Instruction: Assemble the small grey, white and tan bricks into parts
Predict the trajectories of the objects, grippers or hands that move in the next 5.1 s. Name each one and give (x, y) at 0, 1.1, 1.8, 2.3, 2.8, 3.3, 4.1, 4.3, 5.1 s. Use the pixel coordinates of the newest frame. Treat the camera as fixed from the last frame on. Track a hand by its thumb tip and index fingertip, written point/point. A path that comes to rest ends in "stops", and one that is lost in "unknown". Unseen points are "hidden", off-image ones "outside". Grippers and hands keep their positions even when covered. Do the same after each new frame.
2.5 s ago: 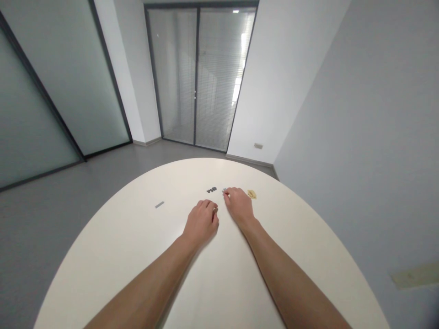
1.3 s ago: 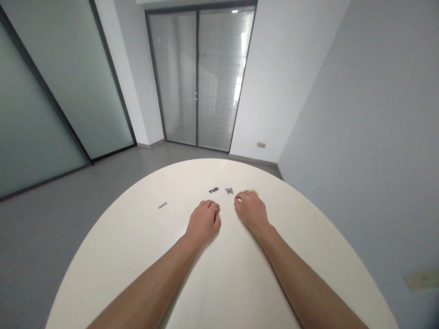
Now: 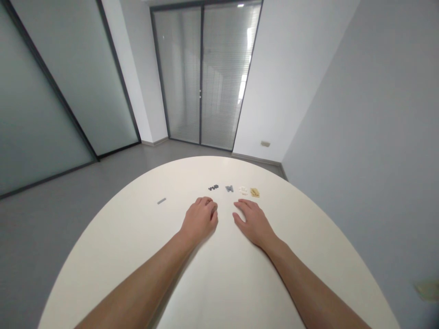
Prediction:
long flat grey brick: (162, 201) hidden (218, 208) (225, 211) (226, 210) (228, 211) (226, 209) (226, 210) (226, 215)
left hand: (214, 211)/(218, 210) (219, 216)/(229, 206) (212, 211)/(219, 203) (221, 215)/(227, 211) (219, 211)/(223, 210) (221, 213)/(224, 214) (219, 211)/(223, 213) (218, 212)/(222, 212) (219, 215)/(224, 217)
right hand: (236, 213)/(234, 204) (236, 213)/(234, 204) (236, 214)/(233, 207) (229, 217)/(224, 215) (232, 212)/(229, 211) (232, 212)/(230, 213) (233, 213)/(229, 209) (232, 213)/(228, 211) (232, 216)/(228, 216)

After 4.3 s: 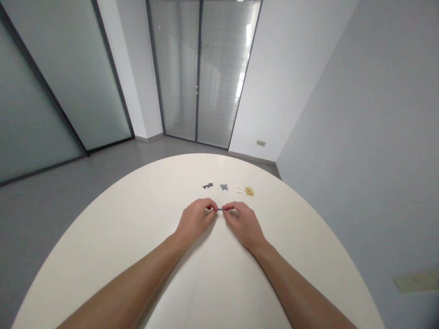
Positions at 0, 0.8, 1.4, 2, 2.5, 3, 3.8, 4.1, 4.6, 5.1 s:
left hand: (212, 211)/(217, 211) (213, 214)/(218, 216) stops
right hand: (227, 212)/(223, 210) (227, 215)/(222, 214) (226, 218)/(221, 218) stops

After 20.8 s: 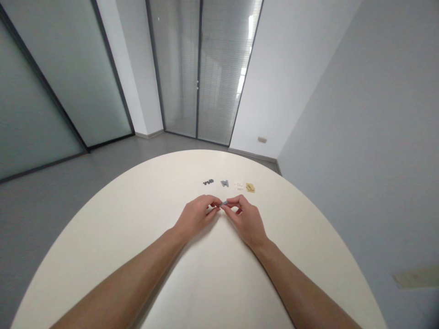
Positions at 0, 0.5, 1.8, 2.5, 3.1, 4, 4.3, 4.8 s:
right hand: (224, 205)/(227, 204) (226, 205)/(226, 204) (223, 209)/(222, 207) (225, 207)/(222, 205) (226, 209)/(224, 208) (225, 210)/(222, 210) stops

